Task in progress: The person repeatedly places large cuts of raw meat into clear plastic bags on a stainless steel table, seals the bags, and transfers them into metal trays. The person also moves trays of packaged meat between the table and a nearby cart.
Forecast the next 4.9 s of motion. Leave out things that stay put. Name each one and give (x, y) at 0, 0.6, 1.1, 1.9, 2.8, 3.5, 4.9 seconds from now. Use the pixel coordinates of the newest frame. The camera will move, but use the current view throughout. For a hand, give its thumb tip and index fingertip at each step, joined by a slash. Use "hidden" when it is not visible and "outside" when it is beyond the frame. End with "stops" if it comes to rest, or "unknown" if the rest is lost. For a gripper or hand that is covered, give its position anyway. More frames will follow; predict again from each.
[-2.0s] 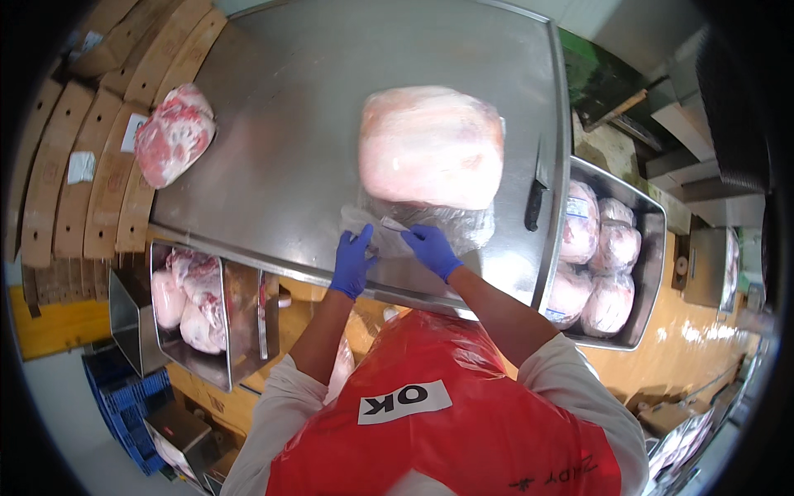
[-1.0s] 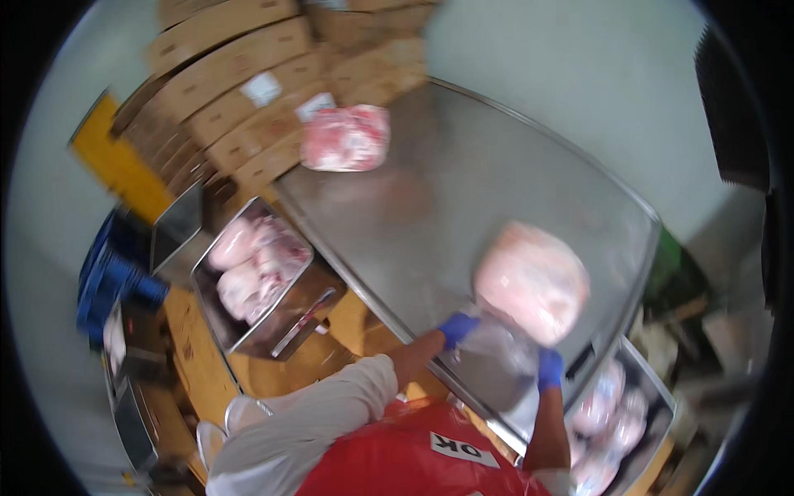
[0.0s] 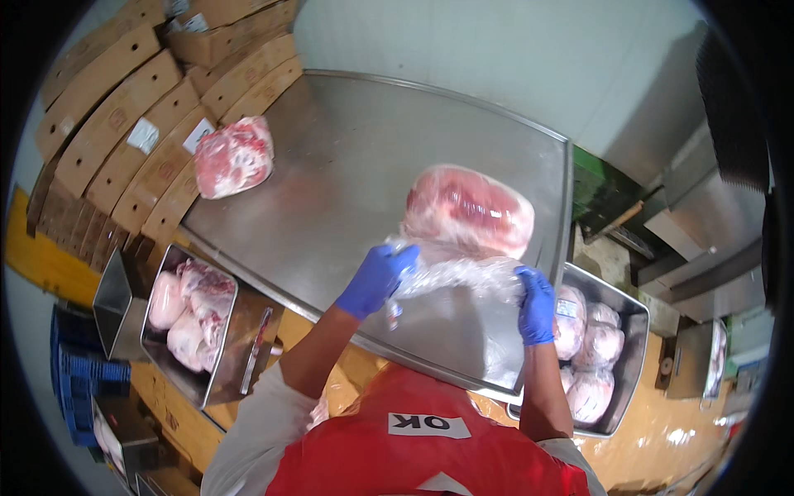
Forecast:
large cut of raw pork: (469, 213) (477, 199) (469, 254) (447, 294) stops
clear plastic bag: (457, 270) (422, 306) (418, 293) (431, 318) (427, 336) (423, 338) (401, 351)
left hand: (413, 254)/(413, 263) (334, 320)/(331, 333) (342, 257)/(343, 267) (314, 249)/(299, 240) (408, 294)/(427, 300) (411, 340)/(413, 332) (391, 340)/(403, 345)
right hand: (528, 276)/(521, 275) (478, 381)/(476, 379) (463, 322)/(479, 323) (557, 331)/(559, 332) (428, 336)/(428, 324) (427, 349)/(428, 343) (398, 371)/(394, 349)

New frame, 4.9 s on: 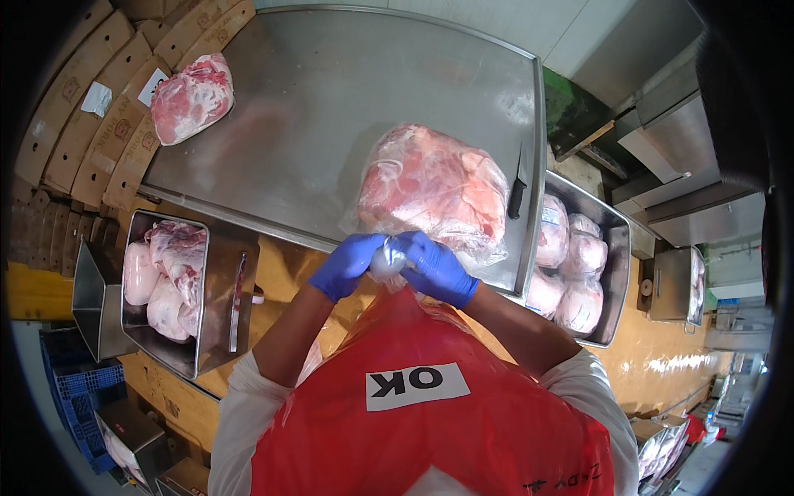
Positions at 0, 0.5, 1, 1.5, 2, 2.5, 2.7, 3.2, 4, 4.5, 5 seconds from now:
large cut of raw pork: (433, 186) (433, 186) (433, 186) (429, 187) (423, 199) (438, 146) (446, 118) (437, 99) (424, 113) (419, 118) (423, 145)
clear plastic bag: (397, 248) (397, 246) (421, 263) (427, 270) (416, 277) (433, 214) (432, 183) (411, 219) (411, 177) (403, 196) (410, 224)
left hand: (384, 238)/(397, 243) (403, 248)/(396, 224) (369, 245)/(375, 249) (391, 242)/(396, 250) (385, 254)/(392, 253) (393, 164)/(394, 149) (377, 167)/(374, 173) (343, 273)/(345, 284) (386, 167)/(352, 141) (380, 164)/(373, 166) (380, 198)/(385, 202)
right hand: (397, 271)/(390, 244) (401, 249)/(396, 244) (465, 292)/(465, 287) (480, 184)/(492, 177) (458, 249)/(460, 239) (483, 182)/(473, 188) (486, 180)/(478, 189) (468, 253)/(464, 254) (439, 198)/(464, 170) (433, 179)/(432, 181) (443, 217)/(440, 218)

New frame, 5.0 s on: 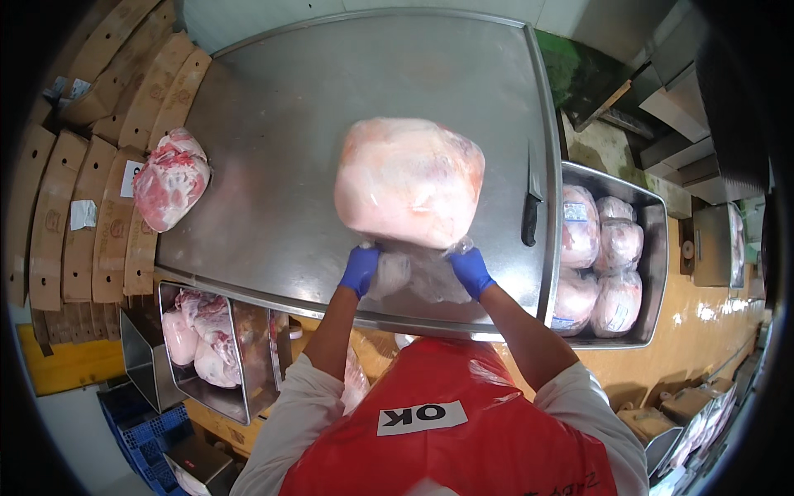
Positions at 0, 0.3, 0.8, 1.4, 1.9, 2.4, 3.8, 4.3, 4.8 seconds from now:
large cut of raw pork: (409, 181) (410, 199) (422, 150) (450, 190) (441, 231) (436, 226) (447, 241) (446, 237) (435, 220)
clear plastic bag: (416, 268) (423, 287) (405, 267) (385, 314) (419, 318) (415, 289) (374, 241) (395, 206) (370, 276)
left hand: (378, 247)/(385, 248) (375, 254)/(385, 252) (348, 271)/(351, 258) (336, 288)/(342, 283) (425, 325)/(400, 283) (409, 300)/(418, 272) (349, 265)/(337, 228) (398, 168)/(387, 157) (337, 257)/(327, 244)
right hand: (450, 252)/(448, 252) (464, 259)/(460, 255) (479, 257)/(474, 250) (414, 360)/(402, 330) (425, 286)/(409, 284) (437, 262)/(433, 247) (493, 133)/(496, 109) (433, 311)/(434, 259) (459, 290)/(457, 276)

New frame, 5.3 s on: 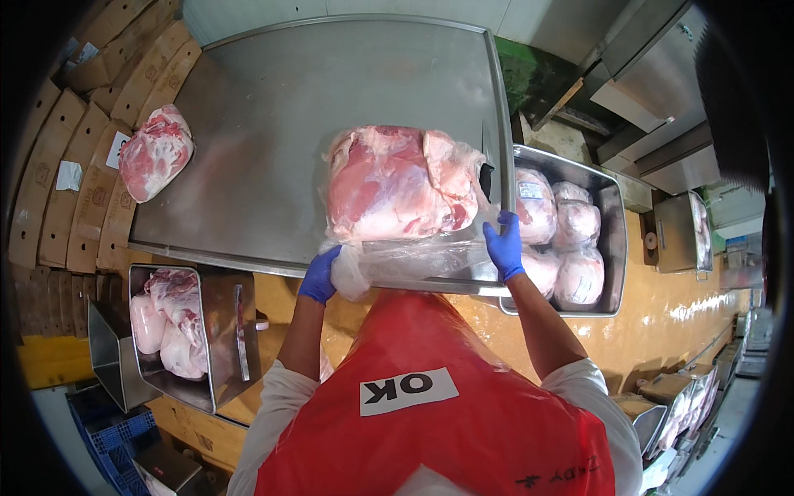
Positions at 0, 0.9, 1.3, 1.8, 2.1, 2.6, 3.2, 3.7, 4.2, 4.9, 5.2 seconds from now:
large cut of raw pork: (402, 182) (404, 179) (410, 114) (409, 99) (403, 115) (404, 114) (385, 156) (383, 163) (380, 166) (377, 177) (376, 177)
clear plastic bag: (403, 260) (388, 256) (392, 187) (376, 226) (383, 210) (389, 218) (360, 243) (368, 248) (374, 257) (374, 258) (368, 259)
left hand: (340, 247)/(350, 242) (327, 233)/(338, 225) (329, 180)/(342, 174) (319, 285)/(325, 272) (374, 220)/(387, 221) (390, 210)/(394, 213) (322, 251)/(325, 249) (326, 249)/(328, 249) (334, 254)/(334, 255) (331, 251)/(328, 254) (332, 252)/(326, 254)
right hand: (488, 223)/(499, 218) (460, 231)/(451, 233) (461, 181)/(454, 183) (438, 236)/(439, 231) (395, 267)/(395, 263) (415, 181)/(425, 179) (454, 205)/(460, 204) (466, 207)/(465, 203) (424, 255)/(423, 264) (432, 166)/(436, 170) (428, 209)/(431, 206)

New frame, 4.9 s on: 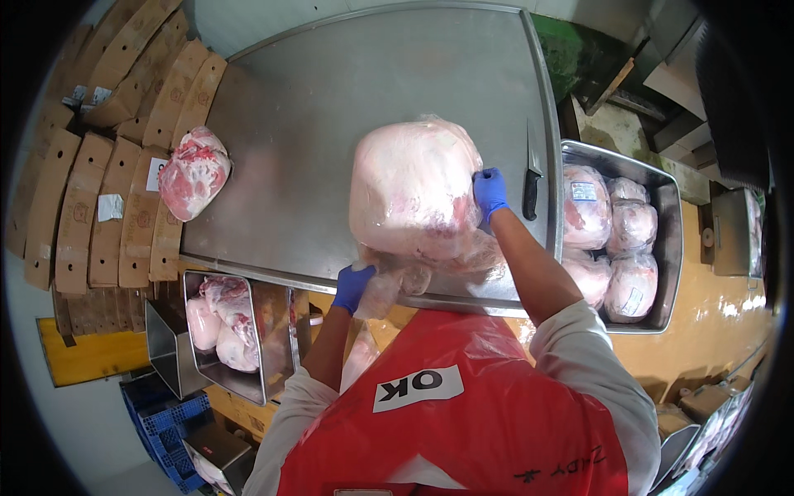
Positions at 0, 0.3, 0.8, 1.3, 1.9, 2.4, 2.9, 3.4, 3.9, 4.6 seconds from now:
large cut of raw pork: (414, 190) (414, 189) (420, 202) (422, 201) (420, 207) (428, 138) (416, 66) stops
clear plastic bag: (416, 273) (410, 272) (421, 287) (407, 278) (397, 277) (407, 214) (422, 217) (390, 291) (272, 371) outside
left hand: (372, 266)/(370, 267) (373, 267)/(368, 266) (394, 270)/(395, 267) (347, 253)/(351, 252) (346, 225)/(361, 225) (355, 181)/(365, 175) (401, 237)/(409, 236) (388, 284)/(387, 259) (285, 372)/(261, 357) outside
right hand: (475, 172)/(480, 175) (472, 218)/(476, 214) (464, 276)/(465, 273) (476, 254)/(478, 248) (481, 231)/(461, 237) (505, 152)/(476, 153) (443, 250)/(442, 253) (395, 260)/(384, 252) (298, 383)/(265, 366) (326, 319)/(313, 307)

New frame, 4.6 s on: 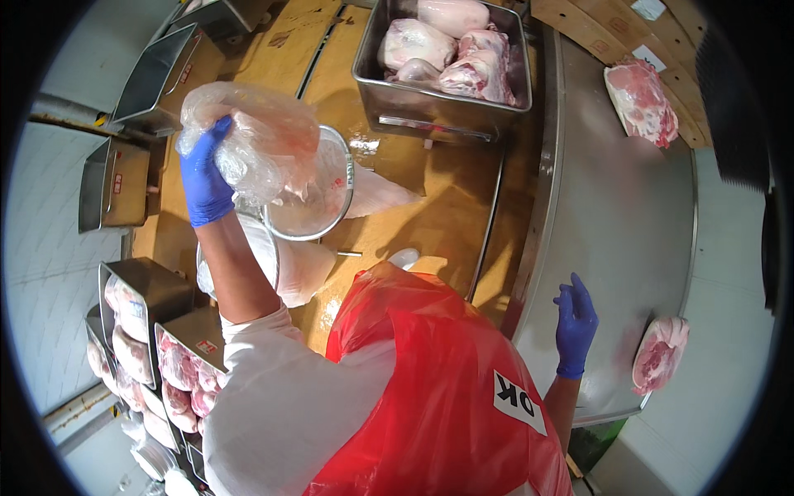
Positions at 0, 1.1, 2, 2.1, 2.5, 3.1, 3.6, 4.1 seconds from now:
large cut of raw pork: (660, 355) (660, 355) (645, 343) (639, 339) (634, 337) (581, 317) (568, 315) (595, 267)
left hand: (226, 124)/(228, 105) (563, 180)/(564, 173) (493, 212)/(492, 199) (451, 202)/(448, 188) (524, 219)/(525, 209) (617, 256)/(614, 275) (598, 256)/(600, 268) (591, 181)/(601, 189)
right hand: (567, 294)/(574, 276) (483, 391)/(485, 391) (658, 354)/(665, 365) (663, 344)/(667, 356) (664, 340)/(669, 341) (596, 378)/(595, 366) (583, 371)/(582, 354) (642, 328)/(635, 311)

